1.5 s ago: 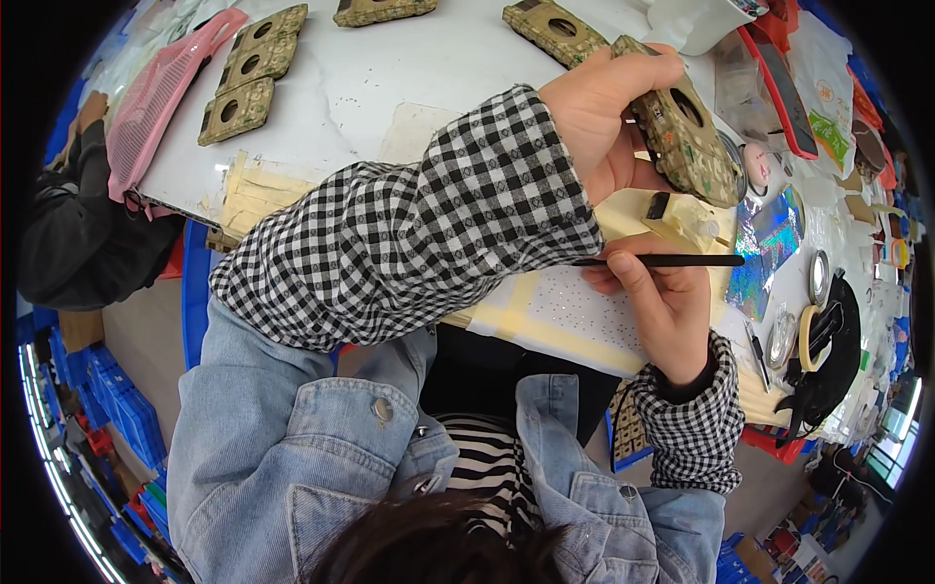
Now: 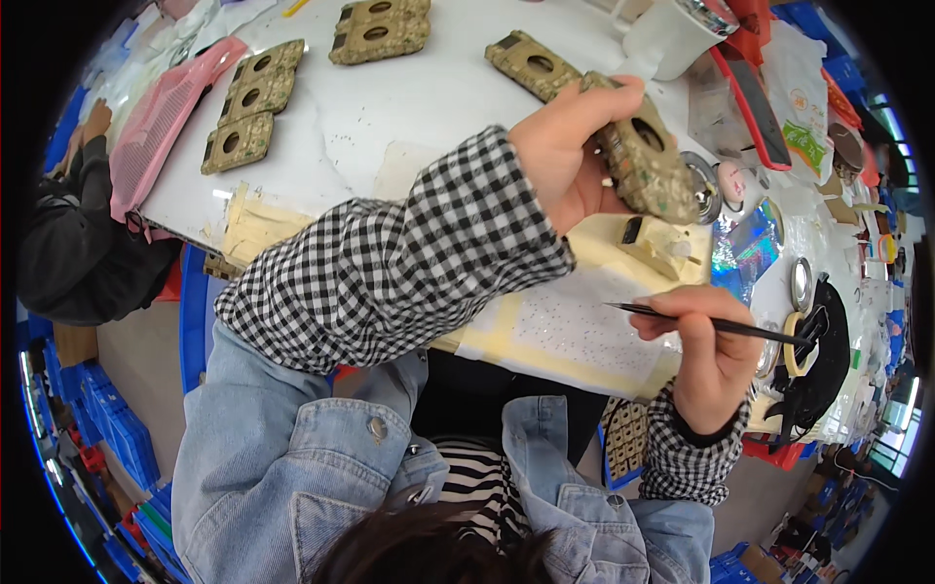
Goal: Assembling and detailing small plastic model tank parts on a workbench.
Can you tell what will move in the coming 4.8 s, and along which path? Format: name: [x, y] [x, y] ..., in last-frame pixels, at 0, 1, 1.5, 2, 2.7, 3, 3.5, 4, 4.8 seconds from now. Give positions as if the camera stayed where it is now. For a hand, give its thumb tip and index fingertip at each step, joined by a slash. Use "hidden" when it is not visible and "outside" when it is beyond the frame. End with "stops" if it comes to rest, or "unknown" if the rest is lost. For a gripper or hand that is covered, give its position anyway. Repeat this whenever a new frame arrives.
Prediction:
camouflage model tank hull: [643, 149] [642, 177] [642, 176] [638, 170] [635, 169] [634, 171] [646, 192] [649, 195] [639, 175]
black tweezers: [710, 323] [775, 268] [771, 269] [799, 281] [727, 303] [759, 313] [766, 278] [760, 274] [761, 308]
small glue applicator pin with cream handle: [688, 258] [688, 258] [688, 258] [688, 258] [694, 259] [733, 257] [720, 219] [710, 217] [740, 246]
left hand: [625, 85]/[651, 94] [629, 110]/[653, 114] [629, 108]/[651, 114] [620, 102]/[650, 115] [616, 101]/[652, 123] [615, 105]/[651, 129] [632, 122]/[668, 148] [634, 122]/[670, 149] [623, 108]/[659, 133]
right hand: [680, 310]/[661, 299] [743, 244]/[722, 218] [738, 245]/[721, 217] [798, 273]/[770, 217] [700, 274]/[718, 257] [737, 272]/[753, 261] [735, 221]/[728, 208] [724, 219]/[723, 207] [749, 260]/[752, 255]

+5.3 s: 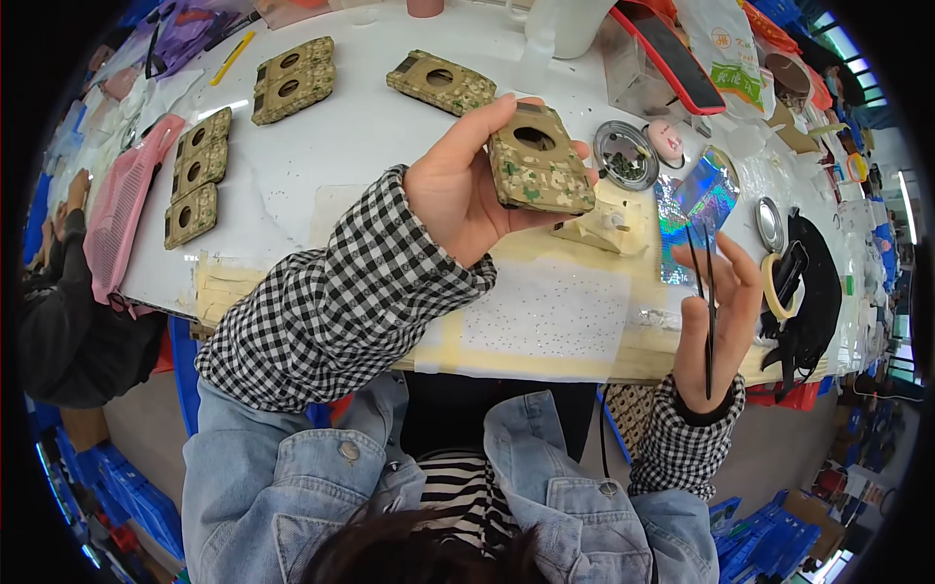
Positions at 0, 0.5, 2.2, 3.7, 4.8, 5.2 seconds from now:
camouflage model tank hull: [538, 158] [540, 157] [541, 157] [542, 157] [569, 196] [573, 200]
black tweezers: [709, 310] [667, 314] [662, 314] [661, 311] [722, 223] [732, 218]
left hand: [502, 97]/[557, 110] [503, 97]/[559, 110] [501, 97]/[563, 112] [501, 97]/[562, 110] [527, 116]/[575, 132] [540, 118]/[571, 119]
right hand: [681, 287]/[711, 242] [636, 308]/[623, 304] [633, 306]/[617, 307] [636, 302]/[620, 303] [672, 209]/[641, 194] [688, 202]/[656, 182]

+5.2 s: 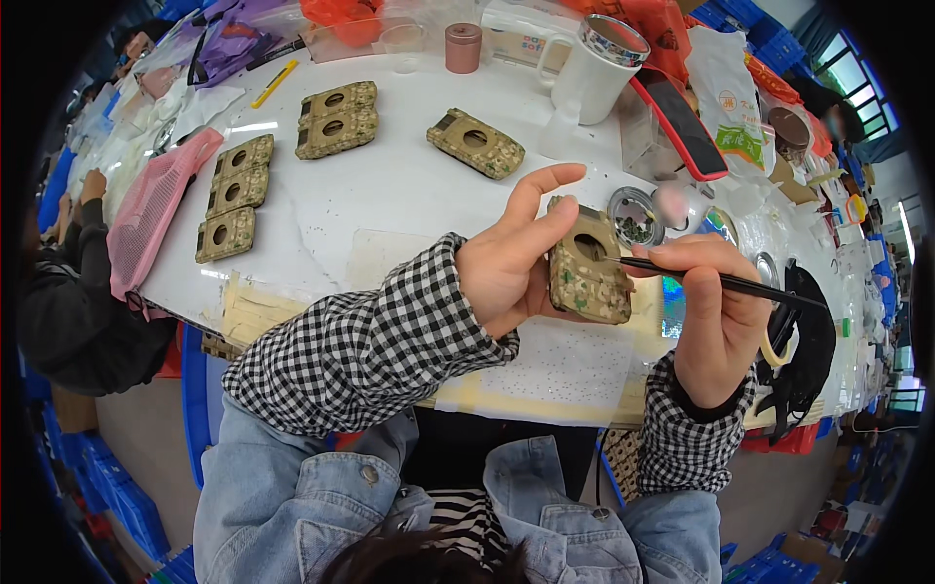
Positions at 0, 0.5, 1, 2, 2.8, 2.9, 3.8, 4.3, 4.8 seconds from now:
camouflage model tank hull: [589, 263] [588, 329] [587, 329] [586, 321] [588, 329] [586, 329] [499, 206] [517, 236] [499, 223]
black tweezers: [720, 280] [701, 252] [692, 246] [705, 269] [703, 273] [702, 272] [753, 270] [714, 289] [709, 282]
left hand: [567, 192]/[590, 190] [591, 239]/[602, 289] [590, 236]/[600, 291] [587, 228]/[594, 280] [593, 234]/[597, 288] [590, 232]/[594, 286] [473, 123]/[496, 166] [497, 152]/[516, 194] [478, 150]/[498, 186]
right hand: [685, 269]/[660, 252] [706, 234]/[653, 243] [697, 230]/[646, 240] [694, 255]/[657, 245] [682, 259]/[649, 253] [680, 257]/[648, 252] [755, 260]/[719, 245] [679, 288]/[670, 271] [673, 276]/[668, 262]

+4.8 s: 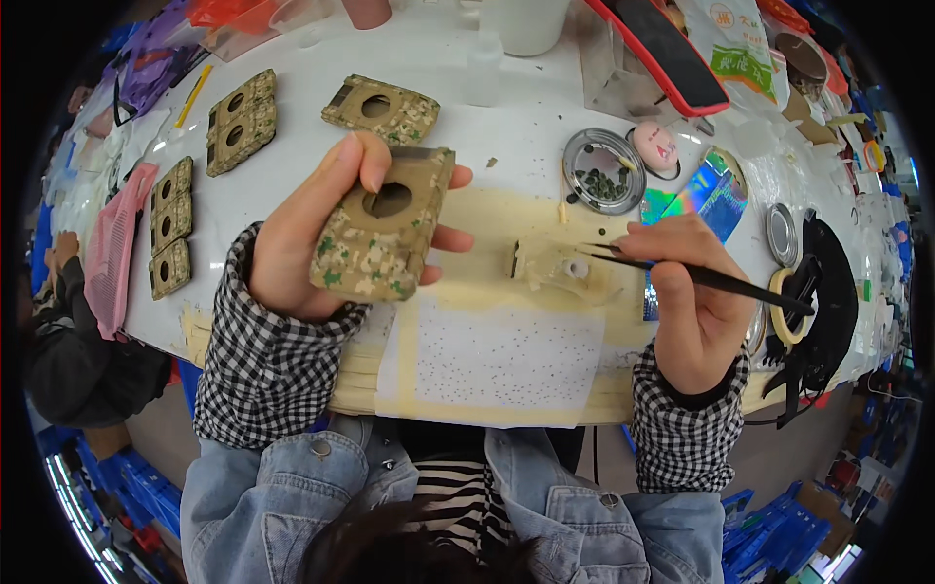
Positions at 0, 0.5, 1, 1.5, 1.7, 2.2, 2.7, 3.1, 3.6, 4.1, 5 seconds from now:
camouflage model tank hull: [383, 222] [378, 186] [398, 243] [316, 252] [316, 253] [326, 261] [330, 261] [333, 260] [366, 283] [456, 371] [459, 327]
black tweezers: [698, 274] [728, 254] [710, 249] [720, 243] [717, 242] [648, 231] [634, 237] [633, 243] [662, 293] [615, 446] [643, 354]
left hand: [343, 134]/[370, 177] [344, 122]/[376, 158] [356, 176]/[380, 203] [272, 197]/[298, 220] [274, 195]/[298, 222] [290, 200]/[313, 238] [295, 199]/[316, 236] [296, 199]/[321, 234] [348, 218]/[375, 241] [475, 264]/[496, 333] [464, 255]/[479, 289]
right hand: [645, 264]/[638, 242] [685, 235]/[660, 214] [689, 240]/[664, 216] [727, 243]/[694, 216] [724, 246]/[690, 218] [609, 232]/[602, 228] [585, 244]/[585, 231] [583, 248]/[583, 232] [595, 296]/[609, 244] [543, 434]/[547, 383] [577, 383]/[572, 292]

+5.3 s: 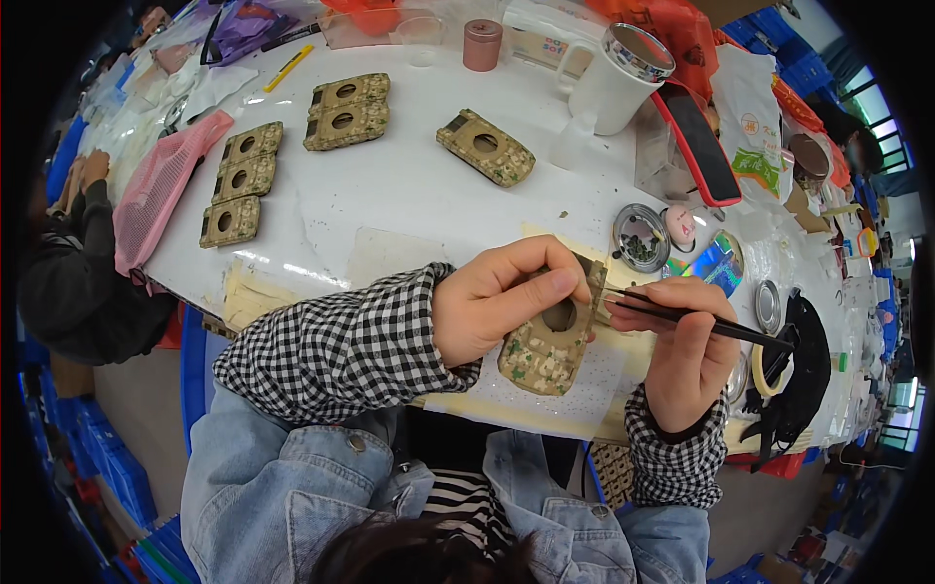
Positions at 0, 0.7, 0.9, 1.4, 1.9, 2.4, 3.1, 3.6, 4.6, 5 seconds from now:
camouflage model tank hull: [552, 327] [556, 324] [556, 321] [556, 322] [555, 325] [549, 280] [557, 304] stops
black tweezers: [698, 318] [687, 309] [686, 307] [686, 306] [685, 305] [704, 345] [665, 337] [660, 340] stops
left hand: [566, 279]/[579, 298] [569, 291]/[583, 296] [569, 291]/[581, 295] [572, 292]/[581, 294] [572, 291]/[582, 293] [524, 207]/[565, 198] [532, 224]/[573, 234] [533, 228]/[574, 237] [533, 228]/[576, 243] [534, 230]/[575, 245]
right hand: [700, 316]/[656, 289] [682, 296]/[639, 284] [680, 294]/[635, 282] [682, 296]/[637, 282] [683, 292]/[636, 282] [709, 347]/[657, 319] [636, 333]/[601, 310] [633, 337]/[599, 309] stops

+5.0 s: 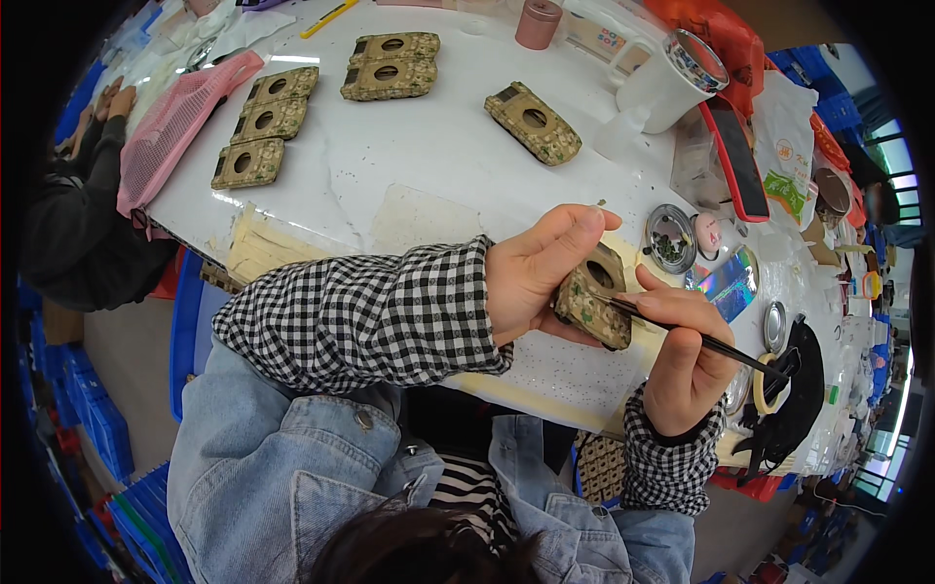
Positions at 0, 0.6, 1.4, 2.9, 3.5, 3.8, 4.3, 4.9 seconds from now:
camouflage model tank hull: [593, 292] [586, 264] [577, 231] [590, 293] [591, 297] [591, 297] [590, 298] [593, 256]
black tweezers: [698, 337] [749, 355] [721, 331] [691, 357] [688, 369] [687, 370] [686, 371] [709, 370]
left hand: [585, 211]/[615, 234] [573, 179]/[599, 209] [564, 153]/[589, 184] [583, 208]/[605, 241] [588, 209]/[604, 245] [588, 209]/[603, 246] [587, 210]/[603, 246] [583, 170]/[599, 200]
right hand: [677, 334]/[647, 301] [743, 340]/[723, 292] [703, 306]/[736, 260] [645, 358]/[647, 303] [633, 357]/[628, 312] unknown

